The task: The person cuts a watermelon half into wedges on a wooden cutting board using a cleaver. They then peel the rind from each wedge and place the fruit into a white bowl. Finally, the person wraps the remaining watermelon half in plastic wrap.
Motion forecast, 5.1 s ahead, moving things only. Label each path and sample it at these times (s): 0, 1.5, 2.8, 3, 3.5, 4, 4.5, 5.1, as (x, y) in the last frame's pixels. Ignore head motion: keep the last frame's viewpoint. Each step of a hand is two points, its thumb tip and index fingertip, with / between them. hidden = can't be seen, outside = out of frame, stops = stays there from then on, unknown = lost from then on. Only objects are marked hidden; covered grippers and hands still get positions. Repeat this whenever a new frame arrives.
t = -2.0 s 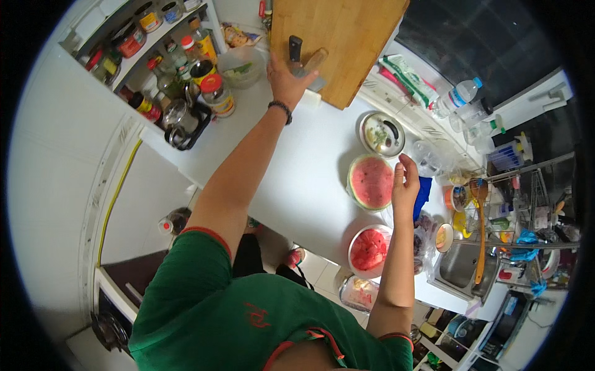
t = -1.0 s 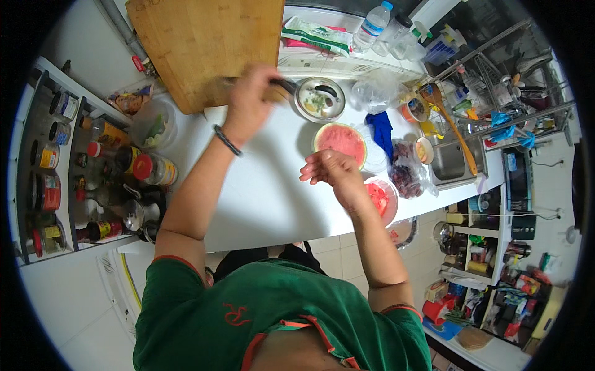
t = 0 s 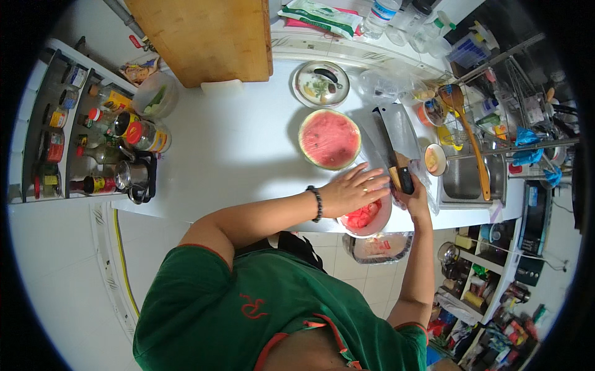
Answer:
black-handled cleaver: (400, 137) hidden (383, 131) (383, 131) (383, 131) (386, 130) (388, 141) (385, 141)
wooden-handled cleaver: (383, 144) hidden (364, 135) stops
light bamboo cutting board: (209, 37) (205, 18) (244, 171) (245, 170) (236, 163) stops
left hand: (365, 198)/(384, 189) (153, 19)/(138, 18) (206, 124)/(202, 127) (209, 123)/(204, 120) (247, 188)/(242, 162) (246, 188)/(240, 165) (300, 166)/(298, 158) (308, 153)/(309, 153)
right hand: (396, 194)/(399, 175) (269, 4)/outside (285, 132)/(291, 129) (286, 133)/(293, 129) (286, 187)/(289, 167) (386, 157)/(394, 154) (397, 180)/(404, 169) (349, 137)/(351, 135)

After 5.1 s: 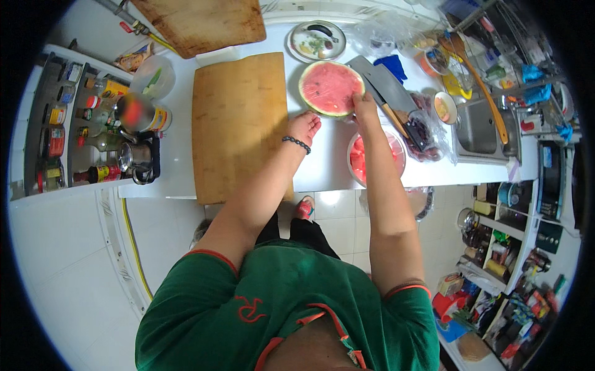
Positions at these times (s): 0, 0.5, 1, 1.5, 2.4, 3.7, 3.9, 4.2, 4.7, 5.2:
large cut watermelon piece: (332, 89) (326, 91) (331, 94) (334, 97) (244, 126) (232, 124) stops
clear plastic wrap: (332, 89) (325, 91) (343, 82) (351, 73) (283, 53) (283, 82) stops
glass pot lid with black handle: (316, 42) (316, 42) (316, 42) (316, 42) (316, 42) (320, 42) (351, 38) (403, 105) (412, 139) (423, 146)
left hand: (312, 112)/(313, 112) (289, 90)/(294, 92) (328, 67)/(337, 63) (335, 64)/(332, 62) (204, 126)/(217, 124) (278, 122)/(279, 127) (299, 68)/(304, 68) (306, 55)/(315, 54) (306, 58)/(315, 57) (308, 63)/(311, 62)
right hand: (353, 90)/(355, 90) (360, 87)/(363, 87) (361, 103)/(367, 97) (371, 91)/(374, 93) (307, 60)/(302, 64) (329, 33)/(335, 29) (371, 40)/(377, 37) (429, 122)/(431, 120) (433, 162)/(435, 159) (442, 170)/(444, 167)

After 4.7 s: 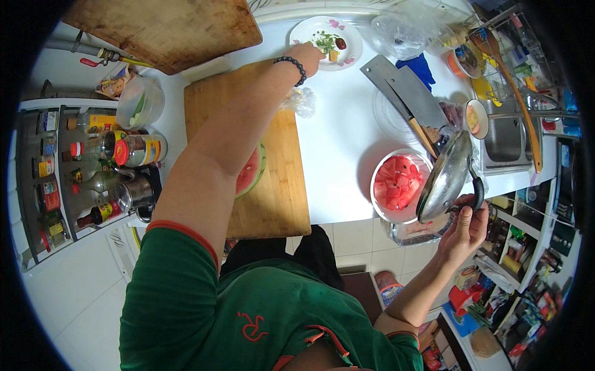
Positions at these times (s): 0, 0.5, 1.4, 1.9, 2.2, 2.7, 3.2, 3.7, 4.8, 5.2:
black-handled cleaver: (416, 99) (416, 99) (416, 99) (416, 99) (416, 99) (416, 99) (416, 99) (416, 99) (417, 96) (394, 106)
glass pot lid with black handle: (446, 176) (457, 185) (490, 266) (483, 254) (434, 160) (327, 41) (322, 39) stops
left hand: (313, 60)/(324, 57) (317, 66)/(320, 64) (386, 249)/(391, 246) (413, 240)/(424, 230) (349, 241)/(352, 236) (255, 248)/(253, 243) (246, 235)/(244, 231) (264, 238)/(263, 234) (204, 212)/(204, 206) (197, 174)/(200, 164)
right hand: (467, 206)/(469, 199) (474, 215)/(477, 208) (490, 291)/(495, 285) (488, 276)/(493, 266) (462, 166)/(465, 157) (337, 30)/(346, 32) (345, 95)/(353, 94) (342, 152)/(347, 154) (430, 132)/(437, 122) (404, 161)/(406, 147)

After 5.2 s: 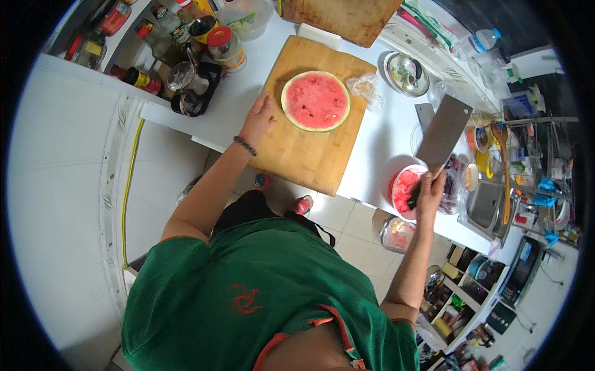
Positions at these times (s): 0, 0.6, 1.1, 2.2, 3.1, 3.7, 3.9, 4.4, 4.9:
black-handled cleaver: (443, 133) (329, 104) (317, 89) (325, 113) (331, 105) (313, 122) (311, 124) (313, 121) (301, 122)
large cut watermelon piece: (316, 101) (314, 103) (321, 108) (326, 108) (329, 69) stops
watermelon quarter: hidden hidden hidden hidden (291, 95) (293, 124) stops
left hand: (269, 100)/(269, 96) (294, 99)/(299, 98) (301, 100)/(305, 94) (294, 105)/(298, 95) (261, 70)/(269, 79) (275, 112)/(272, 104) (279, 116)/(274, 105) (277, 125)/(272, 109) (285, 128)/(276, 109)
right hand: (430, 171)/(433, 164) (328, 157)/(340, 150) (323, 135)/(334, 133) (328, 160)/(336, 155) (340, 154)/(347, 143) (316, 168)/(325, 166) (315, 166)/(324, 166) (317, 171)/(323, 167) (307, 164)/(315, 166)

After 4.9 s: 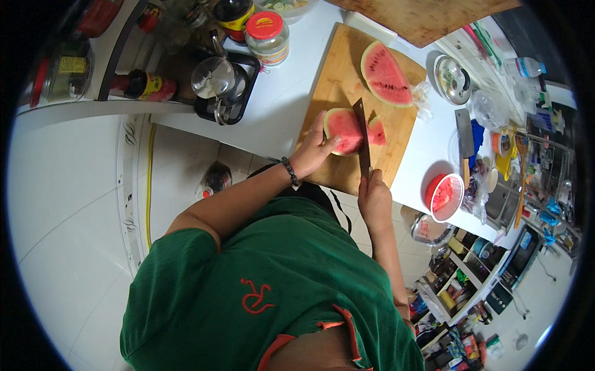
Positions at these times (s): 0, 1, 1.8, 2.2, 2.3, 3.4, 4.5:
black-handled cleaver: (363, 137) (355, 136) (352, 136) (344, 131) (343, 127) (343, 124) (325, 117)
watermelon quarter: (344, 131) (337, 128) (333, 124) (336, 125) (337, 123) (338, 123) (342, 114)
left hand: (340, 139)/(324, 112) (329, 137)/(325, 114) (324, 134)/(321, 115) (323, 136)/(321, 118) (322, 135)/(320, 116) (318, 136)/(317, 120) (309, 127)/(309, 119)
right hand: (363, 178)/(370, 179) (355, 179)/(363, 183) (354, 184)/(363, 185) (345, 169)/(353, 172) (343, 165)/(352, 168) (345, 162)/(352, 163) (331, 155)/(338, 153)

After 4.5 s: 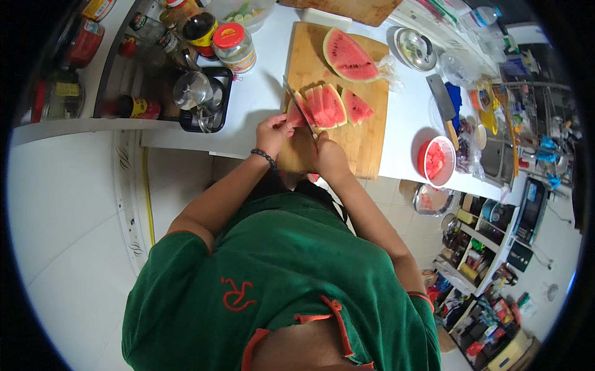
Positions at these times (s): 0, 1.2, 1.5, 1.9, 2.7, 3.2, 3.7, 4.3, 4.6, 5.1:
black-handled cleaver: (301, 110) (414, 137) (450, 163) (458, 171) (461, 168) (450, 167) (455, 174) (459, 176) (456, 169) (445, 139)
white bowl of watermelon chunks: (437, 160) (437, 160) (437, 160) (437, 160) (437, 160) (437, 160) (437, 160) (437, 160) (434, 159) (416, 124)
small watermelon wedge: (295, 113) (403, 150) (435, 166) (438, 162) (441, 155) (442, 155) (430, 149) hidden hidden hidden
left hand: (290, 125)/(288, 118) (389, 147)/(394, 148) (428, 166)/(429, 164) (438, 168)/(436, 156) (439, 162)/(440, 150) (440, 160)/(443, 151) (429, 152)/(432, 142) (427, 199)/(422, 197) (417, 166)/(411, 173) (390, 136)/(383, 139)
right hand: (314, 144)/(321, 142) (398, 182)/(403, 186) (434, 195)/(436, 201) (447, 198)/(445, 200) (451, 198)/(448, 198) (444, 194)/(442, 194) (449, 199)/(443, 197) (456, 206)/(457, 209) (454, 199)/(454, 202) (444, 171)/(440, 177)

